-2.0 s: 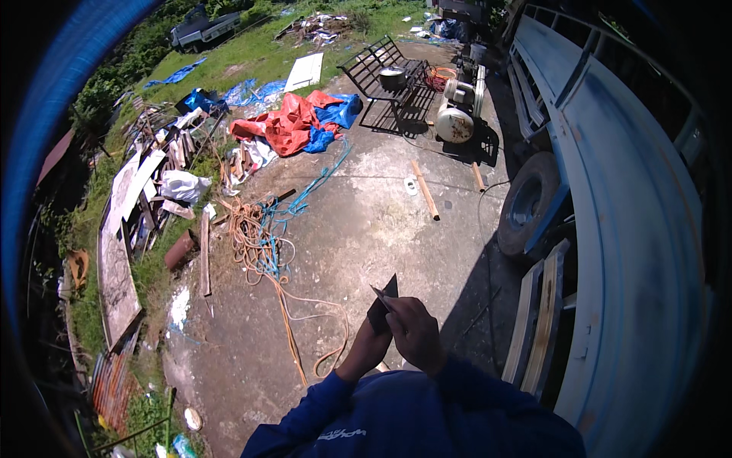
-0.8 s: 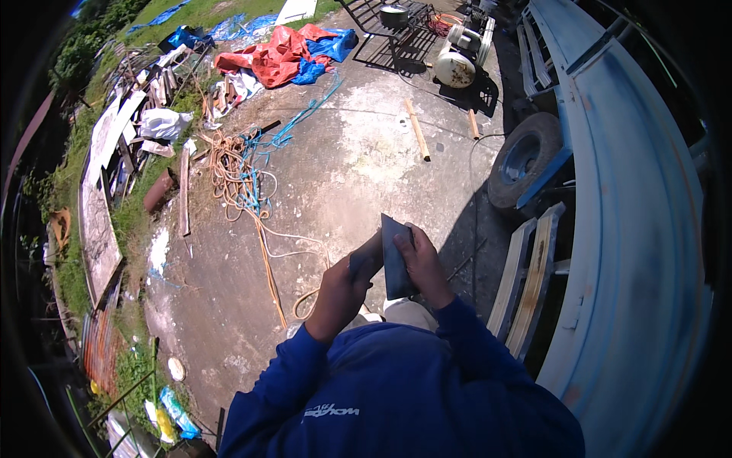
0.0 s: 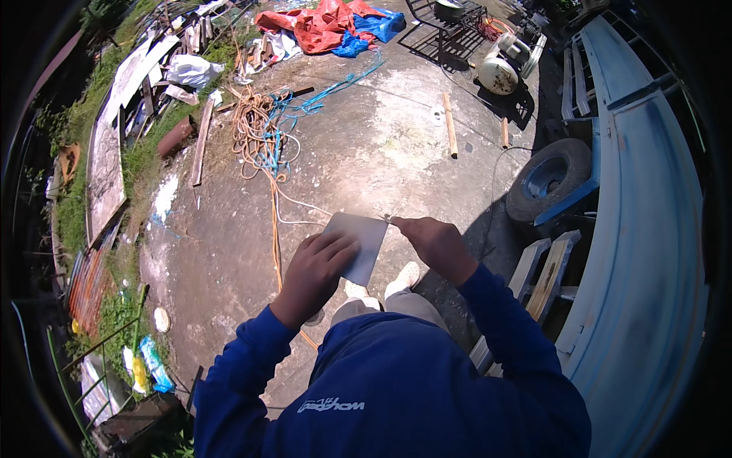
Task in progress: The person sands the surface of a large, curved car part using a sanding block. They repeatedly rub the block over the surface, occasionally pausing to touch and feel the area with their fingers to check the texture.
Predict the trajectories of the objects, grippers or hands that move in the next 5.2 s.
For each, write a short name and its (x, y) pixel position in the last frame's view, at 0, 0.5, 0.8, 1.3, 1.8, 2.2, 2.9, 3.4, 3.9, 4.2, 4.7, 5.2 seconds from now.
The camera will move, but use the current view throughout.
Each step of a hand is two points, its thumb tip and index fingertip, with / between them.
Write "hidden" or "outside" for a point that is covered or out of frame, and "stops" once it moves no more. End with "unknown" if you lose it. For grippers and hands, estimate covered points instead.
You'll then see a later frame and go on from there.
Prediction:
blue-stained metal putty spreader: (390, 221) (386, 208) (365, 224) (400, 218) (417, 221) (401, 224) (394, 222) (395, 223) (376, 226) (371, 228) (388, 255) (403, 254)
plain gray metal putty spreader: (355, 246) (349, 263) (384, 199) (477, 222) (423, 255) (391, 287) (390, 261) (394, 276) (387, 273) (378, 260) (448, 209) (477, 236)
left hand: (338, 259)/(353, 242) (347, 281)/(338, 255) (374, 243)/(378, 234) (412, 255)/(408, 228) (415, 278)/(419, 207) (413, 278)/(397, 208) (403, 277)/(400, 213) (403, 270)/(400, 203) (394, 266)/(376, 206) (386, 276)/(382, 215) (377, 273)/(384, 250) (388, 251)/(391, 236)
right hand: (412, 233)/(397, 219) (412, 202)/(403, 194) (410, 236)/(399, 233) (474, 238)/(471, 221) (428, 260)/(424, 242) (410, 291)/(396, 280) (413, 258)/(409, 232) (416, 259)/(404, 239) (394, 260)/(381, 241) (387, 257)/(378, 238) (449, 220)/(445, 205) (479, 251)/(474, 231)

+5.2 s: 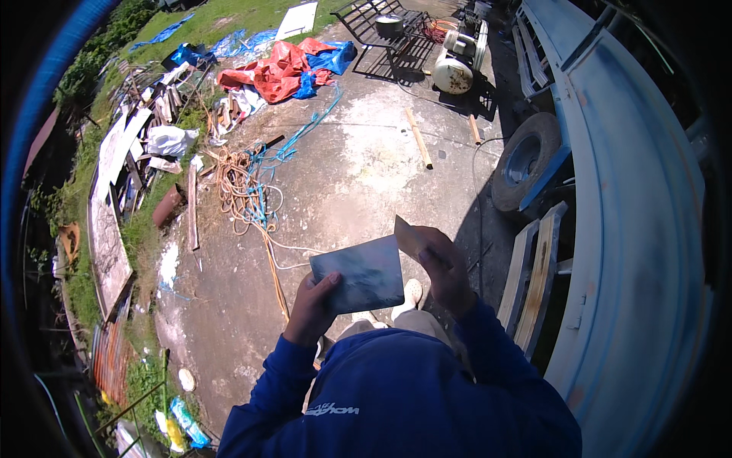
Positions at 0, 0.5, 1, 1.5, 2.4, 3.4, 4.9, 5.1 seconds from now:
blue-stained metal putty spreader: (357, 275) (375, 264) (364, 270) (378, 282) (365, 251) (340, 273) (320, 254) (318, 258)
plain gray metal putty spreader: (414, 242) (370, 304) (375, 273) (400, 228) (361, 289) (410, 233) (317, 313) (326, 302)
left hand: (338, 275)/(345, 261) (389, 298)/(395, 282) (377, 298)/(379, 283) (377, 294)/(375, 278) (379, 299)/(382, 279) (336, 293)/(340, 282) (342, 282)/(316, 237) (338, 292)/(320, 238)
right hand: (421, 256)/(409, 238) (385, 314)/(372, 295) (377, 286)/(374, 267) (399, 240)/(395, 233) (369, 292)/(368, 272) (423, 209)/(428, 197) (342, 284)/(331, 263) (337, 294)/(323, 278)

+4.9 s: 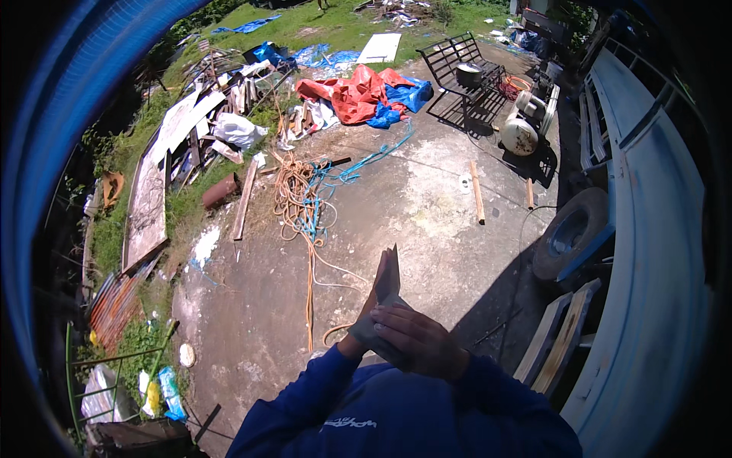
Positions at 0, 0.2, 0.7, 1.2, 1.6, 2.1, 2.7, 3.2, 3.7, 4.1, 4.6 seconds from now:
blue-stained metal putty spreader: (388, 278) (388, 281) (416, 319) (436, 309) (416, 317) (469, 281) (434, 327) (427, 313) (405, 319) (415, 304) (424, 303)
plain gray metal putty spreader: (379, 330) (390, 322) (459, 263) (395, 304) (420, 288) (409, 310) (410, 284) (416, 283) (442, 278) (431, 269) (443, 278)
left hand: (400, 308)/(387, 262) (397, 316)/(396, 264) (401, 311)/(407, 297) (389, 292)/(383, 273) (418, 329)/(423, 316) (414, 327)/(419, 307) (403, 291)/(410, 291) (415, 327)/(419, 318) (390, 318)/(402, 310) (419, 327)/(422, 313) (428, 323)/(431, 314)
right hand: (408, 309)/(406, 289) (401, 318)/(395, 300) (456, 277)/(451, 263) (440, 316)/(436, 291) (425, 326)/(428, 298) (476, 273)/(476, 264) (441, 307)/(442, 299) (448, 293)/(443, 284) (456, 299)/(452, 281) (430, 304)/(430, 282) (441, 301)/(446, 283)

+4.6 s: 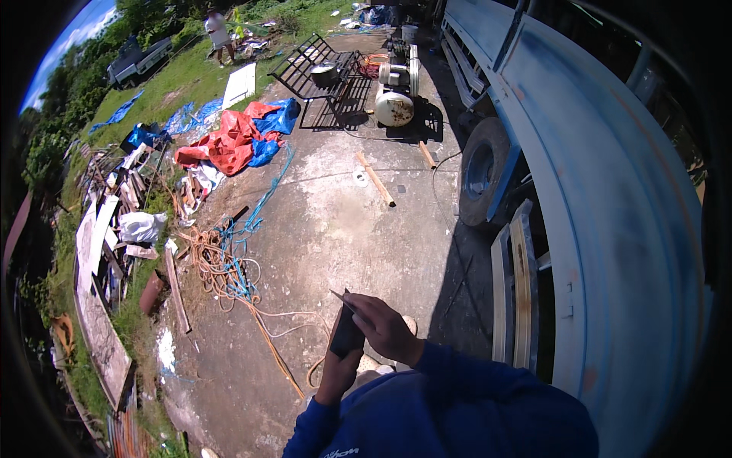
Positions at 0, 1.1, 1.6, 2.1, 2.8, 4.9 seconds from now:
blue-stained metal putty spreader: (345, 326) (349, 277) (321, 244) (310, 200) (353, 209) (359, 231)
plain gray metal putty spreader: (344, 300) (345, 222) (350, 174) (363, 227) (395, 205) (374, 250)
left hand: (359, 343)/(358, 333) (346, 289)/(339, 271) (313, 251)/(315, 246) (318, 212)/(314, 207) (310, 216)/(320, 221) (354, 247)/(349, 238)
right hand: (355, 321)/(350, 303) (347, 231)/(338, 217) (347, 169)/(341, 159) (351, 208)/(344, 200) (390, 192)/(381, 198) (367, 236)/(361, 243)

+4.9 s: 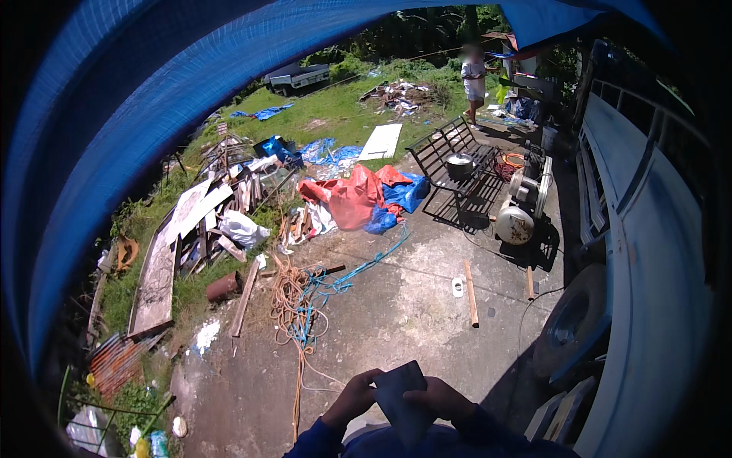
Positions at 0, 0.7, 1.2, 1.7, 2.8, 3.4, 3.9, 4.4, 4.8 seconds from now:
plain gray metal putty spreader: (405, 406) (408, 410) (410, 406) (407, 402) (406, 413) (409, 411) (410, 403) (417, 396) (429, 387)
left hand: (391, 395)/(392, 385) (387, 401)/(386, 390) (387, 396)/(384, 389) (387, 387)/(385, 380) (381, 399)/(373, 393) (383, 397)/(374, 391) (383, 381)/(377, 374) (384, 378)/(386, 374) (395, 369)/(391, 368)
right hand: (404, 396)/(400, 392) (407, 401)/(396, 402) (409, 395)/(394, 397) (407, 393)/(396, 389) (405, 404)/(389, 400) (408, 400)/(391, 396) (412, 389)/(392, 385) (419, 381)/(399, 380) (434, 373)/(409, 375)

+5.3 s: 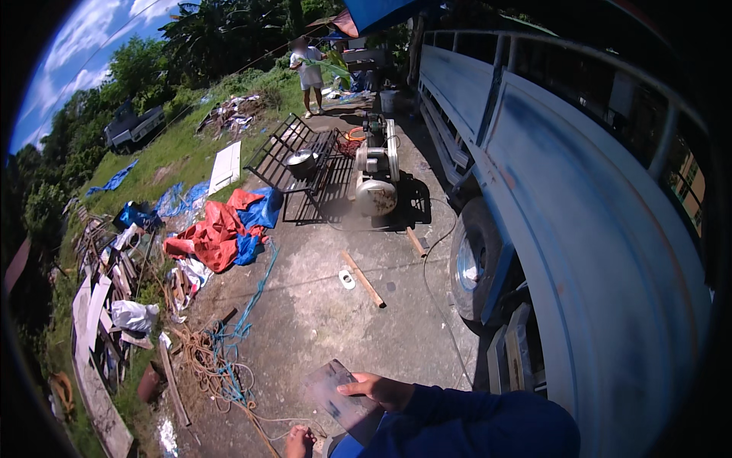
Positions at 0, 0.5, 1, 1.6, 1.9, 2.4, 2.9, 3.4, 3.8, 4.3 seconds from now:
blue-stained metal putty spreader: hidden hidden hidden (294, 448) (271, 454) outside outside outside outside outside
plain gray metal putty spreader: (344, 401) (346, 352) (343, 388) (302, 447) (339, 429) outside outside outside (302, 444) outside
left hand: (308, 419)/(308, 419) (315, 440)/(318, 439) outside outside/(296, 450) outside/(276, 456) outside/(268, 457) outside/(261, 457) outside outside outside
right hand: (338, 388)/(327, 387) (361, 345)/(349, 344) (359, 385)/(346, 376) (306, 452)/(297, 445) (336, 437)/(332, 426) outside outside outside (308, 454)/(305, 439) outside/(333, 447)

